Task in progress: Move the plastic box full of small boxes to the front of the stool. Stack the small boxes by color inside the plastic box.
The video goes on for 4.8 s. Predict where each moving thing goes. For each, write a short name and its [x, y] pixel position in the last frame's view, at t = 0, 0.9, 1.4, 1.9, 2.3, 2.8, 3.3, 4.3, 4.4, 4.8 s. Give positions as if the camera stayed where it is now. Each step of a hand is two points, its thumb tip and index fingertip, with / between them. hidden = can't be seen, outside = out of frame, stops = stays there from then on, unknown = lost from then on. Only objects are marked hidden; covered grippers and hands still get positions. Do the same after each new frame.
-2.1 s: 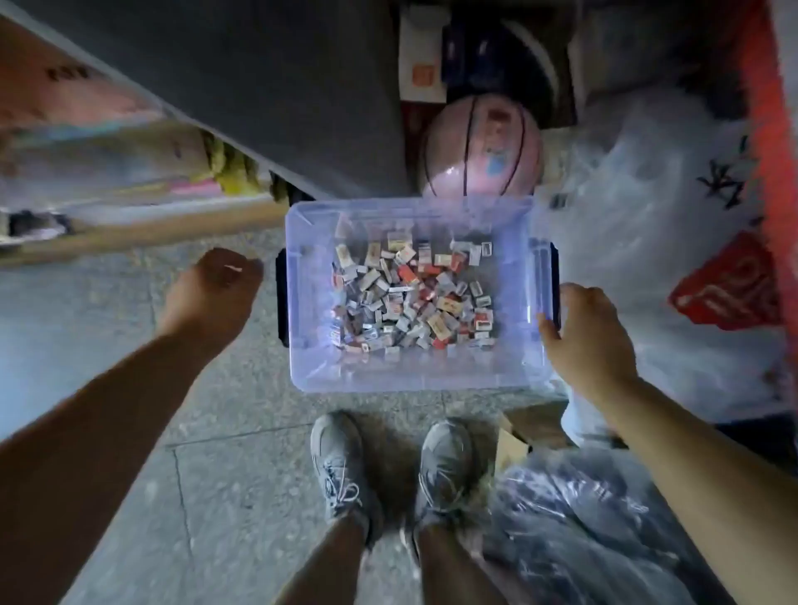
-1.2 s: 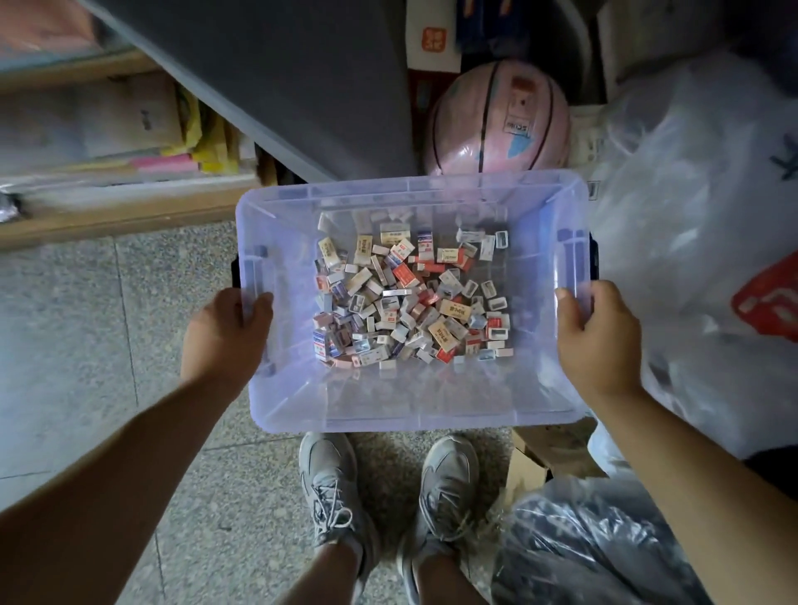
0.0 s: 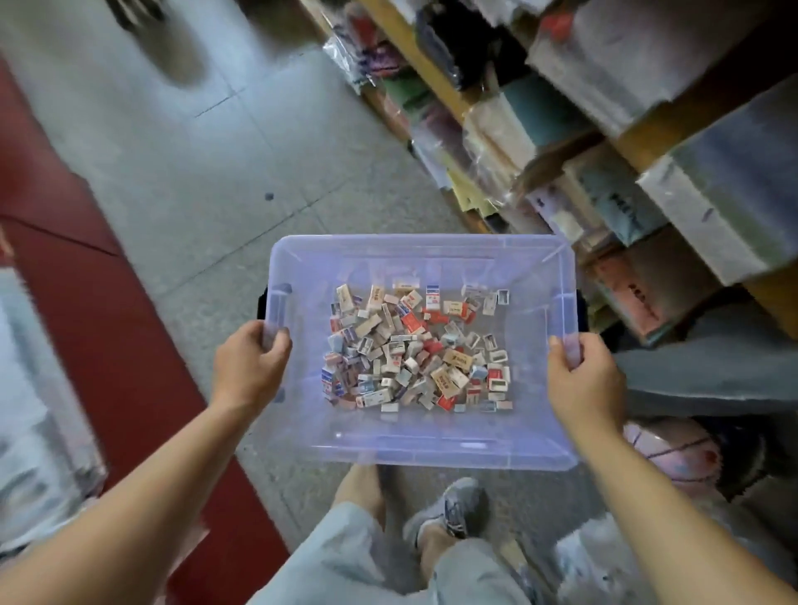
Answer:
translucent purple plastic box: [421, 349] [143, 24] outside outside outside outside outside outside stops
left hand: [281, 333]/[275, 355] [33, 84]/[36, 96] outside outside outside outside outside outside outside outside
right hand: [555, 344]/[564, 362] outside outside outside outside outside outside outside outside outside

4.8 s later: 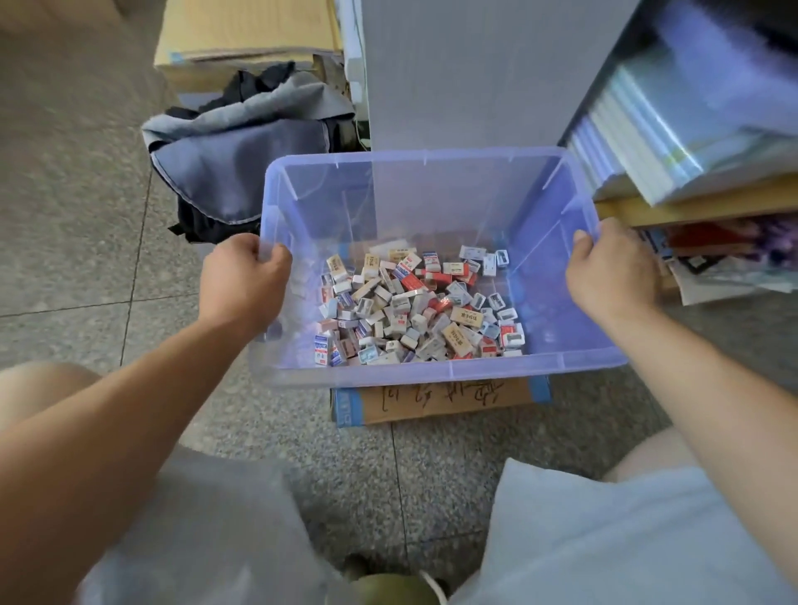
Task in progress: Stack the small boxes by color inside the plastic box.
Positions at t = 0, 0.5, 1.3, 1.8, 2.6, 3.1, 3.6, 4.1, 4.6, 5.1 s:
translucent purple plastic box: [431, 267] [425, 269] [437, 287] stops
left hand: [277, 248]/[267, 275] [300, 254]/[270, 222] [441, 304]/[419, 248] [439, 307]/[428, 254] [423, 298]/[426, 280] [419, 332]/[422, 313] [399, 274]/[359, 259] [422, 299]/[415, 267] [425, 311]/[426, 286] [407, 326]/[403, 309]
right hand: [586, 232]/[604, 239] [506, 250]/[506, 250] [434, 283]/[442, 249] [438, 291]/[446, 272] [436, 310]/[435, 289] [475, 330]/[479, 317] [443, 274]/[460, 252] [413, 287]/[418, 280] [431, 329]/[431, 302] [462, 342]/[452, 334]

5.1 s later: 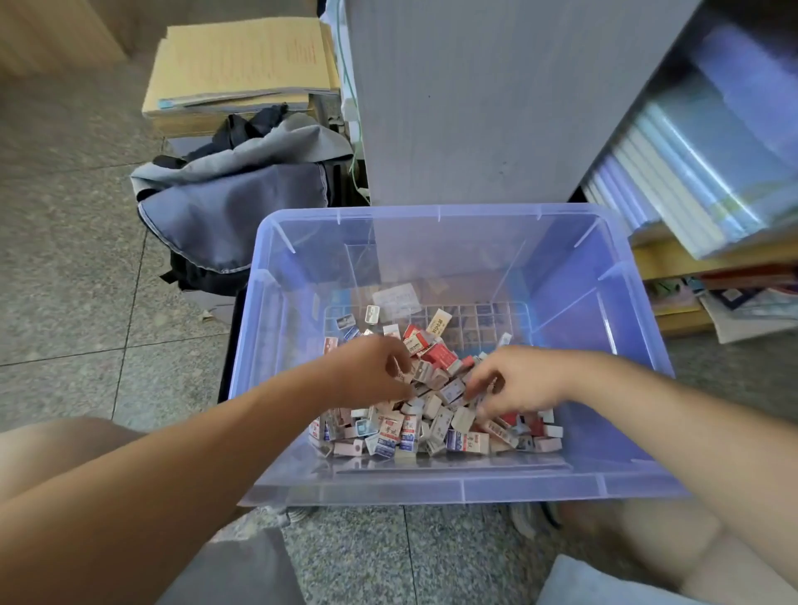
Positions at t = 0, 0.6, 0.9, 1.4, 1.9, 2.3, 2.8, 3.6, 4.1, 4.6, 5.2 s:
small red box with pale label: hidden [415, 329] [420, 297] [424, 301] [410, 307] stops
small tan box: [439, 322] [439, 322] [439, 322] [433, 318] [424, 310] stops
small red box: hidden [442, 345] [459, 315] [450, 319] [438, 308] stops
small red box: hidden hidden [436, 349] [436, 349] [436, 349] [437, 353] [459, 313] [454, 316] [460, 312] stops
small red box with barcode: hidden hidden hidden hidden [448, 362] [448, 362] [448, 362] [448, 362] [449, 364] [453, 344] [475, 311]
small tan box: hidden hidden hidden hidden hidden hidden hidden [413, 347] [417, 350] [414, 349] [384, 314]
left hand: [413, 393]/[408, 372] [420, 347]/[423, 336] [408, 303]/[409, 293] [424, 313]/[412, 305] [402, 325]/[405, 328] [404, 335]/[420, 330] [407, 343]/[409, 338] [391, 316]/[383, 327] [403, 351]/[430, 342] [412, 351]/[421, 336] [376, 301]/[375, 308]
right hand: [475, 411]/[464, 398] [436, 360]/[446, 351] [451, 317]/[462, 318] [443, 329]/[455, 320] [447, 317]/[446, 308] [433, 350]/[438, 341] [458, 319]/[464, 311] [461, 318]/[460, 316] [452, 375]/[449, 352] [448, 339]/[453, 335] [477, 307]/[473, 314]

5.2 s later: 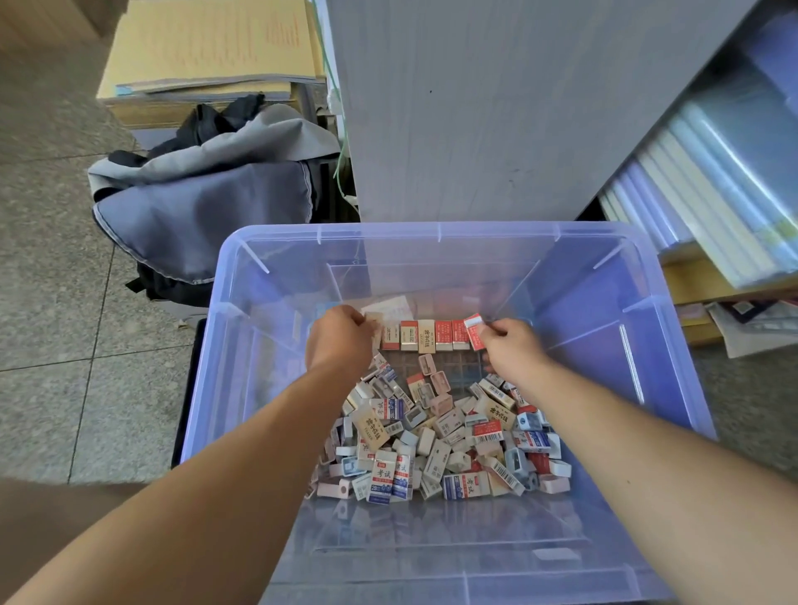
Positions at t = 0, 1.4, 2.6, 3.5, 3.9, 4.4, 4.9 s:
small blue and white box: hidden hidden hidden hidden [383, 383] [383, 367] [510, 321]
left hand: [366, 318]/[364, 326] [375, 346]/[366, 319] [341, 369]/[357, 359] [338, 364]/[335, 341] [336, 362]/[341, 337] [329, 350]/[330, 332] [349, 353]/[348, 357]
right hand: [477, 326]/[473, 332] [486, 329]/[492, 322] [403, 365]/[398, 357] [384, 368]/[392, 368] [380, 377]/[380, 370] [389, 369]/[381, 361] [523, 341]/[523, 321]

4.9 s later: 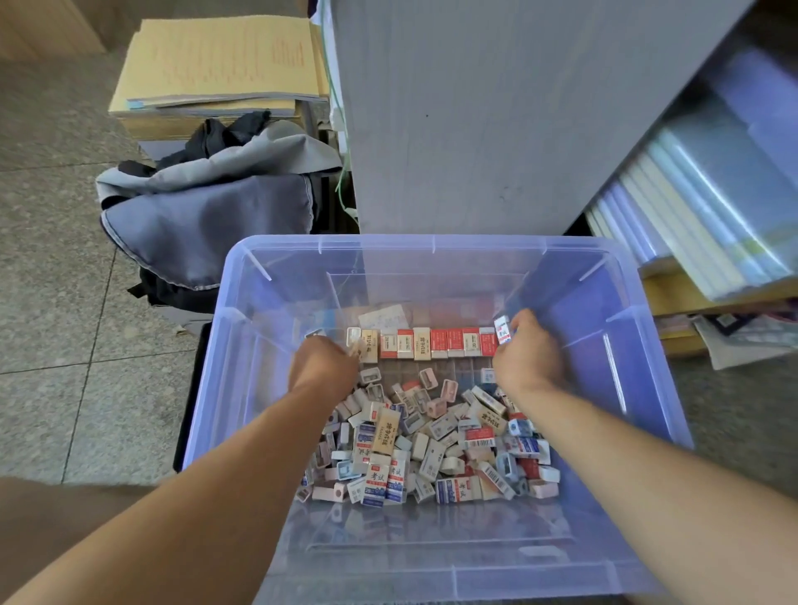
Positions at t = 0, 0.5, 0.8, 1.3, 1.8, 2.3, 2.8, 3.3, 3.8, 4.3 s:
translucent purple plastic box: [436, 409] [436, 409] [436, 409] [436, 409] [436, 409] [436, 409] [407, 404] [381, 397] [388, 401] [405, 407]
left hand: [347, 359]/[346, 363] [347, 354]/[347, 362] [348, 352]/[347, 356] [347, 353]/[347, 355] [368, 342]/[366, 350] [360, 322]/[361, 328] [258, 299]/[245, 265] [258, 291]/[240, 258] [257, 292]/[242, 260] [265, 295]/[247, 273]
right hand: [515, 349]/[515, 330] [511, 355]/[507, 344] [521, 352]/[517, 336] [475, 349]/[501, 334] [462, 353]/[488, 337] [425, 352]/[427, 336] [310, 387]/[309, 339] [307, 391]/[311, 363] [296, 412]/[306, 410] [338, 492]/[313, 488]

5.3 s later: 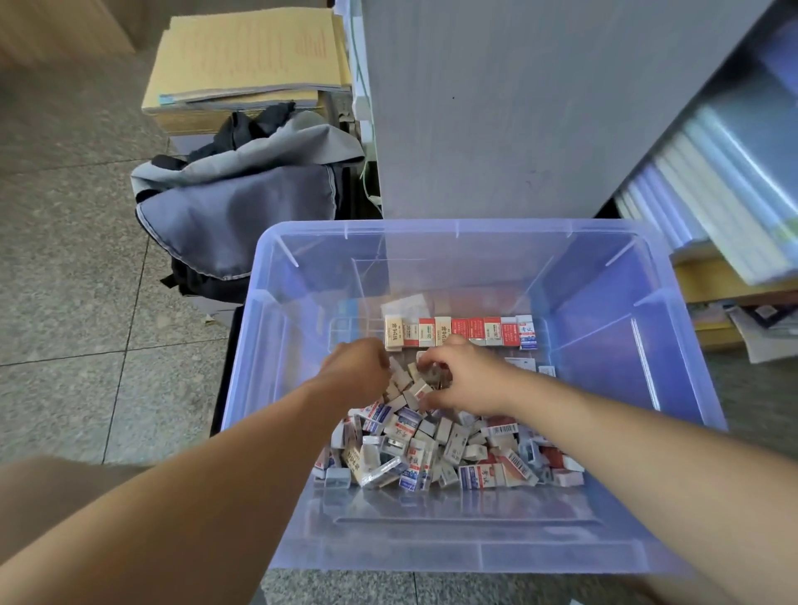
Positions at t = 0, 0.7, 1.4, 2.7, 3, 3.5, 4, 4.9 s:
small blue and white box: hidden [449, 345] [432, 328] stops
small tan box: hidden hidden hidden [407, 365] [436, 330] [445, 329] stops
small tan box: hidden [460, 391] [460, 391] [461, 391] [463, 328] stops
left hand: [387, 368]/[388, 370] [389, 336]/[388, 349] [397, 326]/[403, 328] [410, 369]/[399, 364] [421, 325]/[426, 310] [432, 326]/[432, 330] [445, 335]/[426, 342] [401, 386]/[402, 376]
right hand: [418, 403]/[418, 362] [443, 328]/[449, 328] [438, 333]/[443, 328] [453, 396]/[462, 380] [463, 328]/[472, 323] [463, 331]/[465, 326] [456, 367]/[455, 365] [452, 376]/[458, 365]

